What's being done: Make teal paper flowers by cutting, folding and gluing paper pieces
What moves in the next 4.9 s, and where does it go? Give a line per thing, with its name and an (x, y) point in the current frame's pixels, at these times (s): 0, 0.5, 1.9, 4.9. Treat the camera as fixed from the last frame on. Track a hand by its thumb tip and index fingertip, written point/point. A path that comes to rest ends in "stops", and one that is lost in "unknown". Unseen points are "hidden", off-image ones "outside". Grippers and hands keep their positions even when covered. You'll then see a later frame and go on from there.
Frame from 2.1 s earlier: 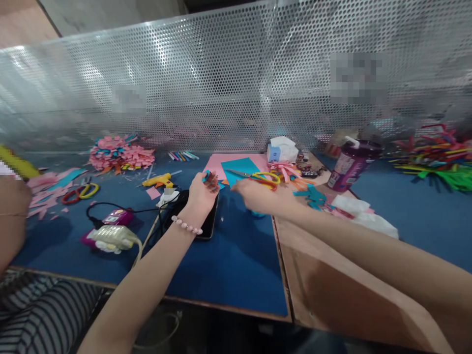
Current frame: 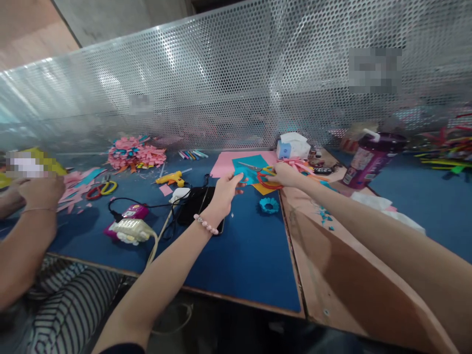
red and yellow handled scissors: (263, 172) (257, 178) (286, 173) (285, 201)
small teal paper circle: (239, 173) (262, 183) (281, 204) (256, 178)
left hand: (244, 174)/(244, 176) (264, 182)/(265, 182) (283, 201)/(269, 212) (263, 179)/(256, 186)
right hand: (266, 178)/(275, 179) (260, 185)/(264, 189) (268, 204)/(274, 193) (279, 190)/(279, 194)

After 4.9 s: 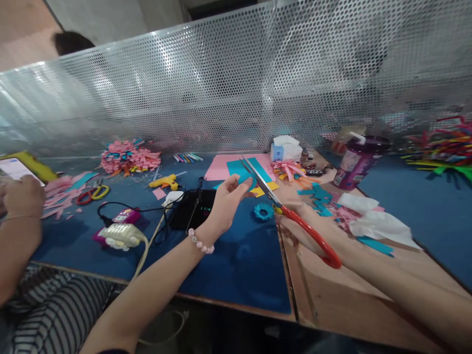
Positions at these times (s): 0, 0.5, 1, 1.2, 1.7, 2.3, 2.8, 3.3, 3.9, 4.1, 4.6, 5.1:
red and yellow handled scissors: (276, 203) (275, 203) (275, 203) (275, 203) (275, 203) (274, 203) (274, 203) (274, 204) (264, 186) (253, 178) stops
small teal paper circle: (246, 180) (245, 180) (245, 179) (245, 180) (244, 180) (242, 181) (239, 179) (239, 178) (216, 169) (210, 170) (215, 172) (232, 176)
left hand: (252, 181)/(245, 188) (252, 180)/(245, 186) (253, 181)/(245, 188) (253, 181)/(246, 187) (252, 181)/(244, 185) (250, 180)/(247, 183) (248, 179)/(245, 180) (247, 178)/(248, 177) (222, 168)/(220, 171) (218, 169)/(216, 171) (221, 172)/(222, 174) (237, 178)/(238, 179)
right hand: (272, 192)/(271, 196) (272, 205)/(276, 209) unknown

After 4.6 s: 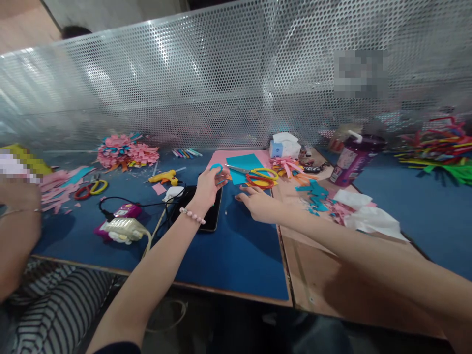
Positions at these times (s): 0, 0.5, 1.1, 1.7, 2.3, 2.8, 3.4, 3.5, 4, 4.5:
small teal paper circle: (217, 168) (234, 172) (245, 186) hidden hidden (257, 207) (253, 216) stops
teal paper flower ring: (262, 207) (262, 207) (262, 209) (264, 200) (263, 199) (267, 193) (268, 194) (268, 194) (264, 194) (264, 197)
left hand: (223, 168)/(223, 170) (238, 174)/(239, 175) (249, 189)/(246, 190) (258, 206)/(268, 199) (258, 208)/(269, 198) (261, 202)/(262, 201) (257, 192)/(256, 202) (258, 188)/(255, 201) (260, 198)/(256, 204) (258, 200)/(257, 205)
right hand: (252, 207)/(237, 199) (311, 231)/(293, 224) (262, 200)/(261, 201) (267, 189)/(267, 193) (268, 190)/(268, 193) (276, 185)/(274, 188) (276, 186)/(276, 190) (276, 186)/(276, 190) (268, 197)/(265, 195) (266, 200)/(265, 202)

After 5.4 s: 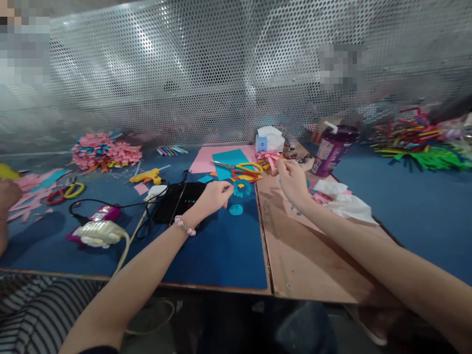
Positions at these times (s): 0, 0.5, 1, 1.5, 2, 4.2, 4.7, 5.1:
teal paper flower ring: (242, 188) (241, 195) (239, 190) (238, 189) (223, 203) (222, 222) stops
yellow hot glue gun: (147, 176) (147, 176) (147, 176) (139, 177) (164, 145) (250, 200) (237, 201) (236, 204)
left hand: (235, 187)/(231, 199) (234, 191)/(227, 203) (189, 167)/(184, 174) (164, 175)/(155, 176) (172, 148)/(166, 157) (206, 239)/(205, 224) (209, 242)/(214, 233) (208, 242)/(216, 230)
right hand: (278, 162)/(274, 175) (248, 191)/(247, 188) (246, 186)/(248, 182) (245, 187)/(242, 183) (232, 203)/(231, 205) (263, 221)/(269, 236) (250, 222)/(266, 235) (250, 225)/(267, 234)

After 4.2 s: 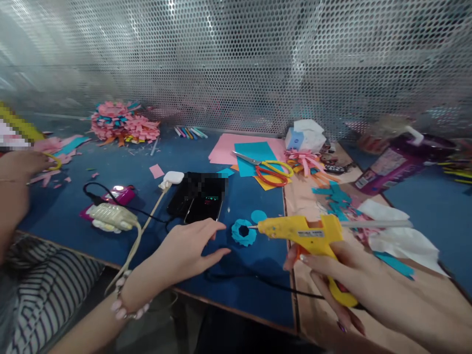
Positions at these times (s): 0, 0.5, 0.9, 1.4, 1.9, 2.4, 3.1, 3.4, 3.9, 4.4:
yellow hot glue gun: (302, 232) (277, 224) (273, 226) (273, 227) (272, 225) (274, 221) (277, 218) (280, 219) (285, 224) (291, 227)
left hand: (224, 251)/(224, 232) (228, 257)/(235, 247) (227, 256)/(237, 243) (227, 258)/(239, 250) (225, 259)/(233, 252) (225, 258)/(235, 237) (226, 258)/(236, 239) (228, 259)/(237, 238) stops
right hand: (303, 253)/(306, 269) (283, 246)/(300, 266) (280, 247)/(302, 265) (282, 250)/(296, 262) (282, 245)/(295, 259) (281, 241)/(299, 262) (285, 237)/(301, 257) (288, 238)/(304, 260) (289, 242)/(312, 269) (298, 251)/(325, 283)

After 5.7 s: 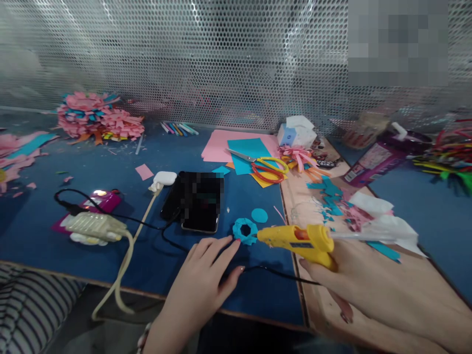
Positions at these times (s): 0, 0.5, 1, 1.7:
right hand: (307, 267)/(322, 281) (307, 259)/(333, 286) (304, 261)/(337, 294) (302, 261)/(338, 301)

